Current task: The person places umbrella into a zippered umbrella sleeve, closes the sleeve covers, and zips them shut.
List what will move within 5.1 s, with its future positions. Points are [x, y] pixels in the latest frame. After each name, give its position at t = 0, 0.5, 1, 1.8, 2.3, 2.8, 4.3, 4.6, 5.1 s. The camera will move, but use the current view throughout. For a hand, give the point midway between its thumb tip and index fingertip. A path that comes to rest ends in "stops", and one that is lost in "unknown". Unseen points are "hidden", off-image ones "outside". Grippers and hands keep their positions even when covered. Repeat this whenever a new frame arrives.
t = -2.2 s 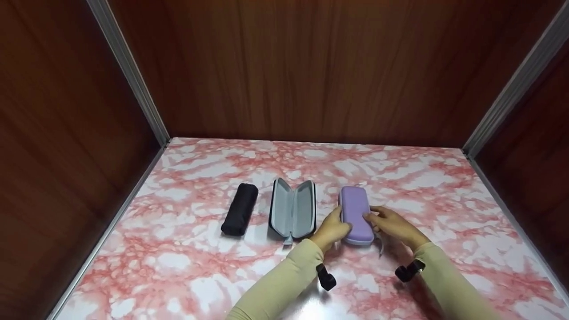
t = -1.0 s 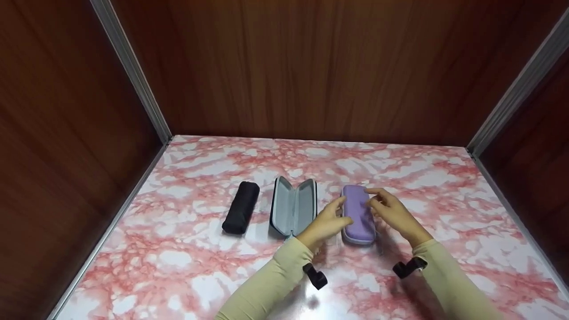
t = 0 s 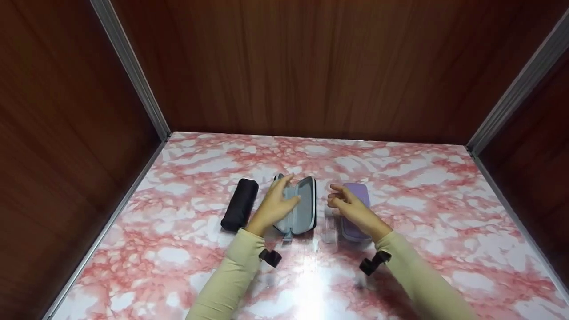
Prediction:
folded black umbrella: [239, 204] [239, 204] [239, 204] [239, 204] [239, 204] [243, 204] [250, 193] [264, 193] [276, 199]
left hand: [302, 182] [285, 189] [283, 196] [277, 198] [276, 197] [256, 182] [256, 184] [269, 184] [281, 189]
right hand: [335, 190] [327, 191] [319, 194] [304, 197] [301, 196] stops

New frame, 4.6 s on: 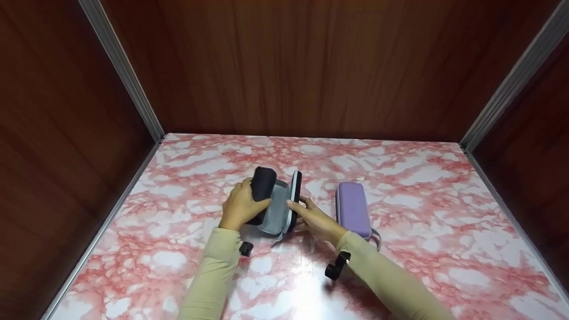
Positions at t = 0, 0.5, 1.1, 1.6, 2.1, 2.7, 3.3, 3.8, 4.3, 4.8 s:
folded black umbrella: [260, 195] [273, 200] [274, 203] [273, 204] [271, 204] hidden hidden hidden hidden hidden
left hand: [265, 185] [277, 190] [280, 193] [278, 192] [276, 189] [264, 185] [268, 192] [272, 194] [277, 193] [279, 191]
right hand: [295, 197] [295, 196] [294, 195] [294, 194] [295, 189] [281, 202] [278, 207] [278, 207] [281, 204] [283, 202]

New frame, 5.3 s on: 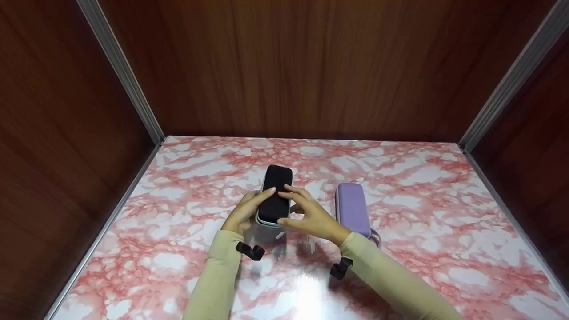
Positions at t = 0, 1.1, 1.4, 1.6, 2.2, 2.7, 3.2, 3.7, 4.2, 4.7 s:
black zippered umbrella case: [275, 196] [294, 206] [296, 206] [296, 206] [298, 201] [300, 196] [303, 191] [303, 189] [303, 186] [304, 183]
left hand: [281, 190] [301, 191] [302, 193] [301, 193] [296, 184] [295, 186] [303, 188] [301, 184] [295, 181] [294, 178]
right hand: [284, 204] [311, 191] [312, 194] [312, 195] [316, 195] [320, 192] [324, 186] [326, 186] [322, 184] [320, 187]

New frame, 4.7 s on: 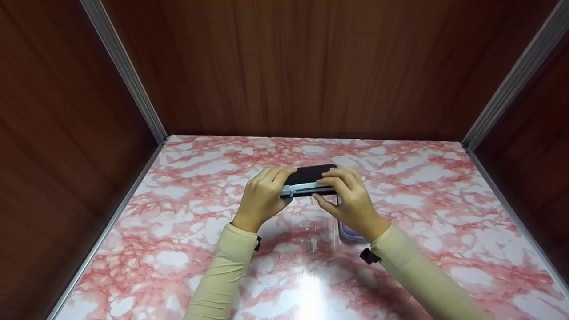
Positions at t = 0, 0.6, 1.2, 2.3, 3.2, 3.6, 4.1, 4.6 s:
right hand: [321, 186] [305, 193] [304, 191] [307, 189] [311, 192] [311, 189] [315, 188] [320, 188]

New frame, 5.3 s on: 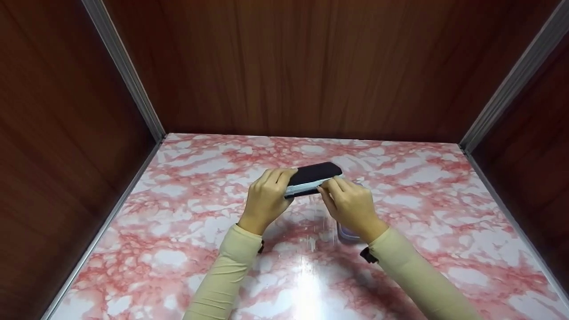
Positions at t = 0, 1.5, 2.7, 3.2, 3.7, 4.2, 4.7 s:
right hand: [327, 186] [345, 183] [345, 184] [346, 181] [347, 184] [346, 181] [338, 183]

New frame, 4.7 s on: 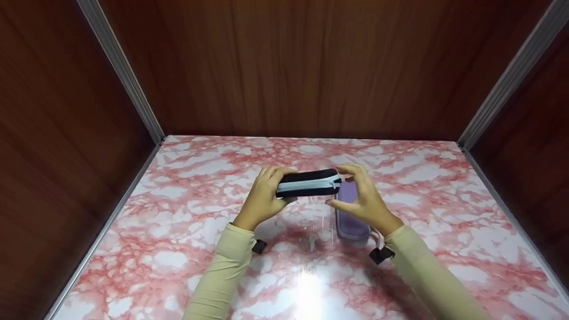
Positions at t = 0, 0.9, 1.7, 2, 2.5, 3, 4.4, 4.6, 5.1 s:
left hand: [300, 183] [312, 184] [309, 179] stops
right hand: [336, 182] [331, 187] [332, 185] [332, 185] [330, 187] [333, 185] [319, 191] stops

